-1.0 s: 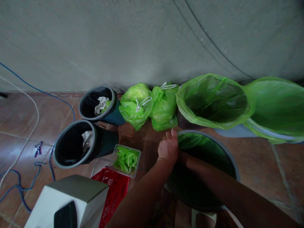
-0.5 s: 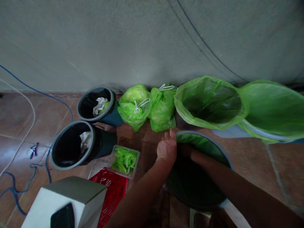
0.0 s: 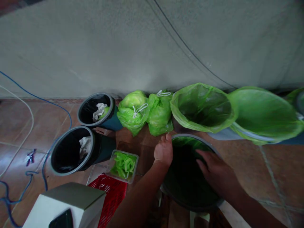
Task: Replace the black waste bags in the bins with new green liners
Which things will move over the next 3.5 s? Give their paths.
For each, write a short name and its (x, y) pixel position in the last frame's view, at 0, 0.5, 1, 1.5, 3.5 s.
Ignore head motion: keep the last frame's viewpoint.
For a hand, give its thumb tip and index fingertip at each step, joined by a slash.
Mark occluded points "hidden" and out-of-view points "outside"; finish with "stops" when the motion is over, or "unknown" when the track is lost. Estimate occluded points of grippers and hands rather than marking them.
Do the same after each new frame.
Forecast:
teal bin with green liner and grey rim: (192, 172) (208, 182) outside outside hidden
left hand: (166, 143)/(168, 139) (157, 160)/(159, 160) (217, 173)/(216, 172) outside (125, 159)/(127, 160)
right hand: (198, 162)/(196, 153) (219, 189)/(219, 179) unknown

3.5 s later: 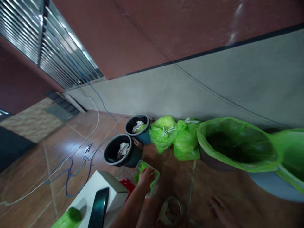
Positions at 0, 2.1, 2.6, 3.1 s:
teal plastic bin: (123, 152) (192, 188) (191, 193) (191, 193)
grey bin rim ring: (118, 149) (192, 185) (195, 189) (230, 138)
black waste bag with red drawstring: (119, 150) (192, 186) (190, 190) (192, 191)
left hand: (150, 167)/(151, 169) (180, 202)/(178, 203) unknown
right hand: (204, 193)/(202, 195) (212, 213)/(212, 218) (219, 221)/outside (238, 152)/(239, 152)

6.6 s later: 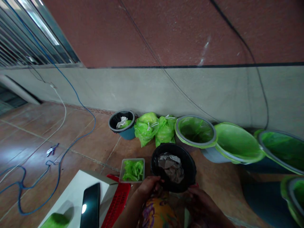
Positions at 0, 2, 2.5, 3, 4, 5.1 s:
right hand: (189, 188)/(191, 194) (196, 170)/(196, 173) (208, 164)/(199, 170) (189, 152)/(189, 154) (201, 183)/(200, 183) (199, 167)/(196, 165)

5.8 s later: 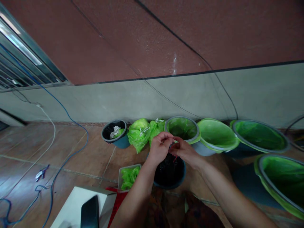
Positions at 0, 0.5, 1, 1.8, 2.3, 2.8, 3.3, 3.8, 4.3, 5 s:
left hand: (173, 140)/(174, 139) (168, 145)/(174, 143) (175, 147)/(178, 152) (178, 155)/(177, 159) (178, 154)/(178, 161) (176, 152)/(177, 158) (172, 157)/(175, 156) (172, 153)/(177, 151) (173, 148)/(171, 151) (172, 146)/(173, 151)
right hand: (167, 150)/(167, 142) (170, 141)/(173, 150) (175, 136)/(172, 142) (175, 143)/(169, 141) (177, 143)/(175, 139) (179, 159)/(177, 159) (181, 161)/(181, 166) (176, 155)/(172, 155) (179, 149)/(176, 151) (182, 149)/(182, 155)

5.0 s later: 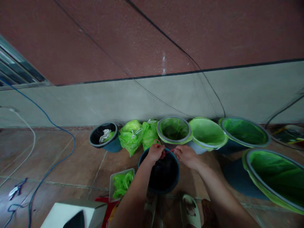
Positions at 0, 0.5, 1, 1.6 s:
right hand: (175, 150)/(175, 156) (176, 138)/(170, 139) (168, 155)/(163, 149) (166, 154)/(161, 153)

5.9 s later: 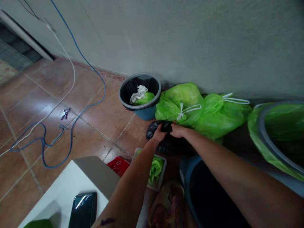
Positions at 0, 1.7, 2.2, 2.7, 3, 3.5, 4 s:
black waste bag with red drawstring: (166, 137) (153, 137) stops
green bin liner: (155, 169) hidden hidden outside hidden outside outside
crumpled green liner: hidden (157, 165) (153, 166) (148, 168) stops
left hand: (166, 135)/(161, 125) (148, 166)/(145, 156) unknown

